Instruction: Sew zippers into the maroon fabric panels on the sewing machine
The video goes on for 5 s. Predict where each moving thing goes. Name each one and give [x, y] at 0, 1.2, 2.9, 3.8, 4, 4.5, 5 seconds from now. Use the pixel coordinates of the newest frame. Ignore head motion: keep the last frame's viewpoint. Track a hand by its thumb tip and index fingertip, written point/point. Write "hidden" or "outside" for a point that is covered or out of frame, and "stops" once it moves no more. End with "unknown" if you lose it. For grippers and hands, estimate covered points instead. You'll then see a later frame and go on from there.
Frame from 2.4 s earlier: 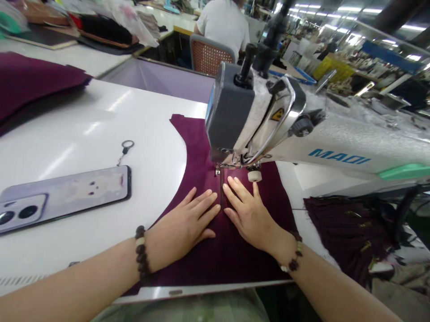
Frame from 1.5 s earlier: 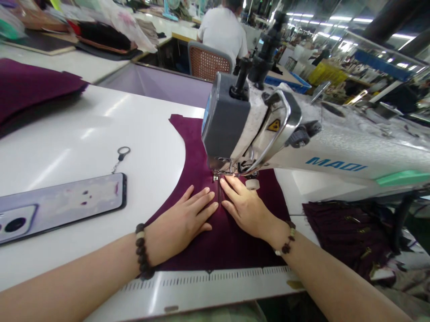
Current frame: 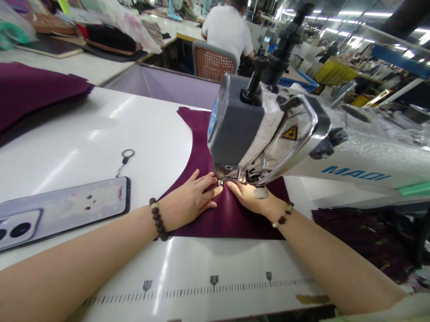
maroon fabric panel with zipper: [223, 197] [229, 219] [236, 218] [243, 223] [241, 234] [234, 243] [229, 242]
left hand: [215, 202]/[221, 191] [222, 220]/[219, 195] [220, 224]/[213, 185] [206, 220]/[214, 183] [222, 220]/[218, 186] [220, 227]/[217, 187] [217, 226]/[215, 189]
right hand: [230, 184]/[225, 185] [233, 220]/[229, 208] [281, 165]/[276, 160] [326, 252]/[311, 235] [263, 213]/[252, 200] [227, 206]/[225, 187] [224, 210]/[225, 186]

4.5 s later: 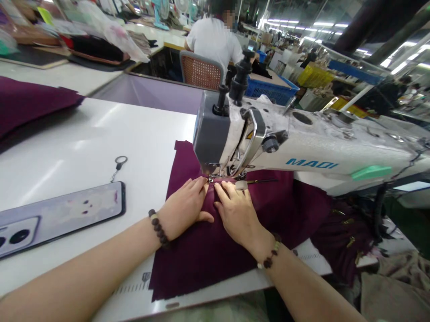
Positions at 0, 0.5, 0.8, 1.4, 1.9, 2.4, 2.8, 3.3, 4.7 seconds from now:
maroon fabric panel with zipper: [225, 234] [221, 234] [219, 232] [218, 231] [220, 230] [220, 228] [219, 225] [220, 224] [205, 213]
left hand: [212, 222]/[208, 186] [210, 221]/[207, 188] [210, 221]/[210, 189] [209, 222]/[209, 189] [209, 220]/[206, 188] [209, 219]/[208, 186] [210, 216]/[209, 184] [211, 212]/[210, 183] [180, 212]/[178, 181]
right hand: [217, 202]/[215, 185] [215, 205]/[215, 185] [216, 202]/[214, 185] [216, 203]/[215, 187] [215, 201]/[215, 185] [215, 200]/[214, 183] [215, 197]/[214, 181] [216, 195]/[214, 181] [242, 177]/[240, 174]

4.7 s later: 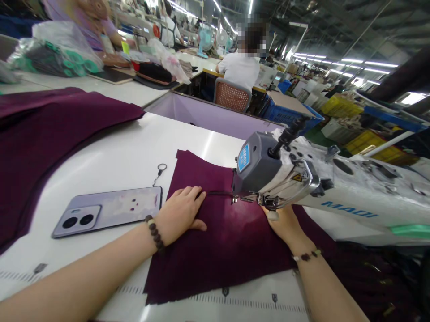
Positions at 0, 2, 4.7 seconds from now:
right hand: [264, 202]/[262, 198] outside outside/[246, 297]

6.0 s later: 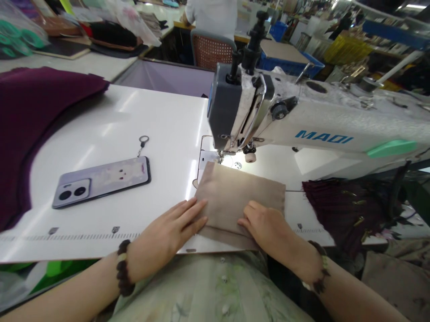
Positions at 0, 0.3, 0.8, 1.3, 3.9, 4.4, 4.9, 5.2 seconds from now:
beige pocket lining piece: [239, 204] [259, 218] [256, 218] [251, 214] hidden hidden hidden [251, 197]
maroon zipper with gold pull: hidden hidden hidden hidden hidden [332, 203] [341, 202] [224, 199]
left hand: [190, 225]/[207, 217] [211, 189]/[225, 184] [217, 186]/[226, 180] [217, 181]/[220, 172] unknown
right hand: [242, 219]/[248, 224] [237, 208]/[221, 198] [231, 209]/[222, 186] [228, 197]/[221, 177] [369, 241]/[349, 222] [347, 211]/[334, 198] [348, 198]/[336, 189] [233, 226]/[222, 226]

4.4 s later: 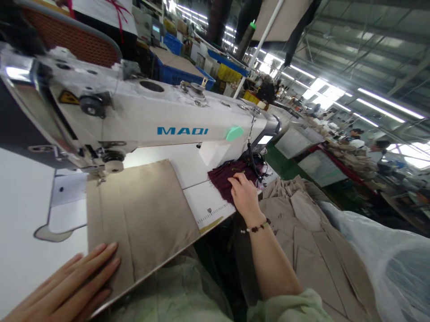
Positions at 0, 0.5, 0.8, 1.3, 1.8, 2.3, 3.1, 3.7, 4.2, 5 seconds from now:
beige pocket lining piece: hidden hidden [143, 213] [137, 220] [137, 222] [144, 243] [147, 241] [155, 231] [154, 225] [151, 226]
maroon zipper with gold pull: [227, 183] [220, 181] [101, 236] [101, 239] [102, 236] [105, 264] [110, 265] [120, 250] [121, 242] [115, 244]
right hand: [235, 185]/[228, 179] [222, 176]/[216, 172] [118, 263]/[100, 274] [108, 227]/[94, 232] [109, 215]/[103, 197] [113, 231]/[102, 211] [116, 232]/[102, 215] [118, 222]/[102, 204] [118, 215]/[101, 198] [114, 216]/[102, 199]

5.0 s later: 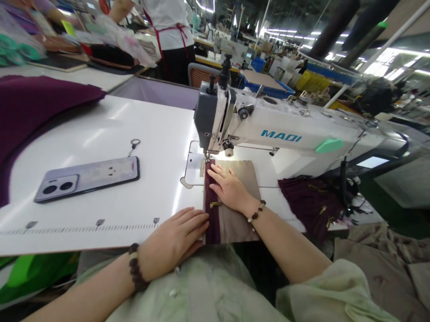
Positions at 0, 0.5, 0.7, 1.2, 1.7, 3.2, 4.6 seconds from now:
beige pocket lining piece: [232, 201] [231, 201] [231, 202] [229, 202] [229, 201] [235, 200] [230, 174]
maroon zipper with gold pull: [212, 202] [211, 202] [210, 203] [209, 202] [209, 201] [212, 207] [210, 184]
plain maroon fabric panel: [28, 107] [28, 107] [28, 107] [28, 107] [28, 107] outside outside
left hand: [205, 238]/[211, 227] [202, 242]/[213, 235] [204, 242]/[214, 237] [203, 240]/[213, 236] [204, 239]/[213, 236] outside outside

